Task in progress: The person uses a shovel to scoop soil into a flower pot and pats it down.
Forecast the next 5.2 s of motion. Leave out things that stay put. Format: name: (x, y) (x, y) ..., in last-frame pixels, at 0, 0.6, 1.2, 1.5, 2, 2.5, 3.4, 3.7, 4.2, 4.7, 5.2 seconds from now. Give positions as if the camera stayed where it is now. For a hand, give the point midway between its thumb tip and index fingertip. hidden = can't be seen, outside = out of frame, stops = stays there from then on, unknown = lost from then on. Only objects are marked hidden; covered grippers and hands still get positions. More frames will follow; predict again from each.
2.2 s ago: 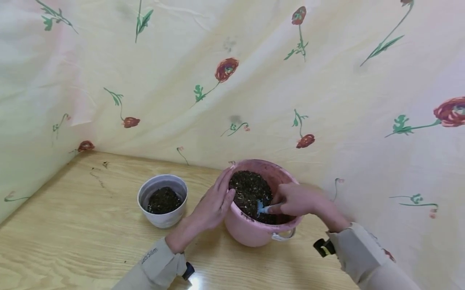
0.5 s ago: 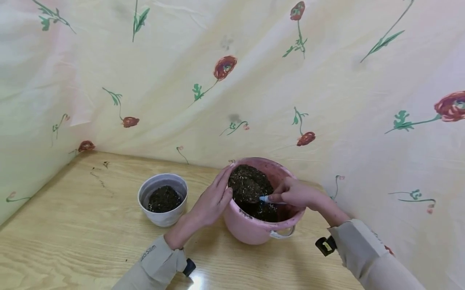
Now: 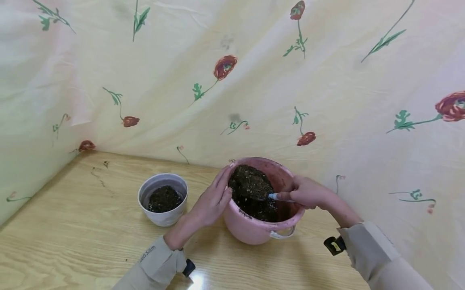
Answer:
small blue garden shovel: (272, 196) (281, 200) (281, 197) (278, 196) (277, 198) (271, 199) (245, 195) (230, 193) (208, 195) (193, 194) (182, 198)
right hand: (293, 201) (301, 207) (297, 205) (293, 204) (290, 204) (285, 205) (259, 201) (246, 203) (226, 206) (209, 204) (199, 206)

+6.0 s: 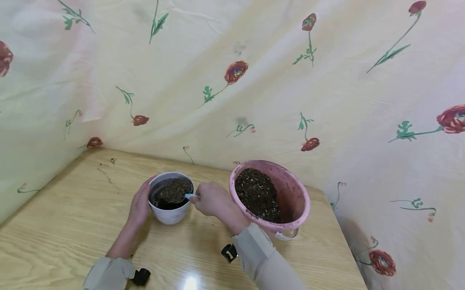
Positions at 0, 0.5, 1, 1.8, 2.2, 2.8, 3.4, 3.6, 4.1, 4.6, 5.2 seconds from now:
small blue garden shovel: (187, 196) (186, 196) (190, 193) (192, 186) (194, 182) (189, 182) (193, 177) (203, 174) (235, 168) (257, 170) (273, 180)
left hand: (158, 180) (158, 180) (159, 180) (158, 181) (159, 181) (158, 182) (157, 180) (154, 177) (168, 173) (184, 171) (212, 174)
right hand: (202, 203) (201, 201) (204, 197) (214, 191) (215, 188) (209, 182) (220, 180) (228, 177) (257, 174) (279, 181) (296, 192)

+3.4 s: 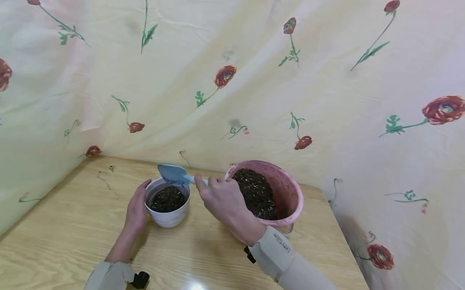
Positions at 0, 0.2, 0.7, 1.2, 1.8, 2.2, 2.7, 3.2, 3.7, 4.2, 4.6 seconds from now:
small blue garden shovel: (185, 177) (194, 174) (224, 166) (247, 168) (264, 177) (276, 192) (279, 206) (272, 204) (263, 200) (259, 198) (260, 195)
left hand: (153, 183) (149, 180) (162, 175) (178, 173) (204, 175) (223, 176) (239, 169) stops
right hand: (211, 179) (218, 176) (247, 171) (268, 178) (286, 188) (298, 205) (302, 213) (290, 210) (279, 208) (274, 205) (275, 204)

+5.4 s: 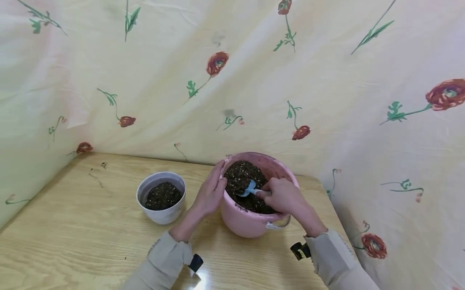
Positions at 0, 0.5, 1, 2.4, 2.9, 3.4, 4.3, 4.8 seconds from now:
small blue garden shovel: (252, 190) (253, 190) (254, 186) (261, 185) (259, 187) (248, 185) (211, 184) (194, 188)
left hand: (231, 167) (232, 167) (233, 166) (232, 167) (221, 163) (205, 164) (181, 161) (166, 161)
right hand: (267, 198) (266, 196) (269, 193) (279, 192) (276, 195) (266, 192) (230, 193) (216, 199)

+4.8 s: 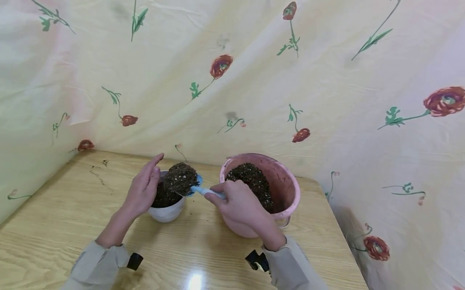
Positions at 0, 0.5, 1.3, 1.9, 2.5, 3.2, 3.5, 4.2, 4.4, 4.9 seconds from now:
small blue garden shovel: (195, 188) (184, 192) (179, 192) (182, 192) (183, 189) (184, 183) (183, 181) (189, 177) (192, 175) (203, 177)
left hand: (168, 160) (161, 163) (160, 169) (161, 170) (160, 170) (161, 170) (161, 170) (160, 170) stops
right hand: (217, 200) (203, 202) (197, 199) (197, 196) (197, 193) (204, 185) (206, 183) (214, 184) (215, 183) (227, 186)

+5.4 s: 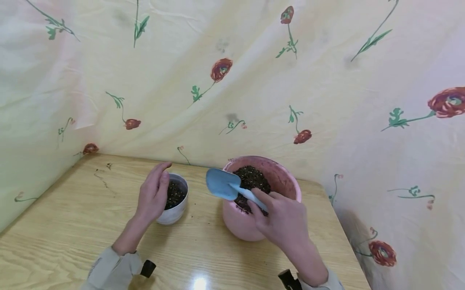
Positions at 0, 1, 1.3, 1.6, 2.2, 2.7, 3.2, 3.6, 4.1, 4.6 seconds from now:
small blue garden shovel: (235, 187) (279, 192) (283, 191) (284, 189) (280, 188) (278, 187) (276, 182) (274, 181) (264, 186) (261, 198)
left hand: (176, 168) (217, 166) (225, 166) (233, 165) stops
right hand: (258, 197) (302, 203) (306, 202) (303, 199) (301, 198) (299, 193) (297, 185) (297, 185) (283, 189) (276, 201)

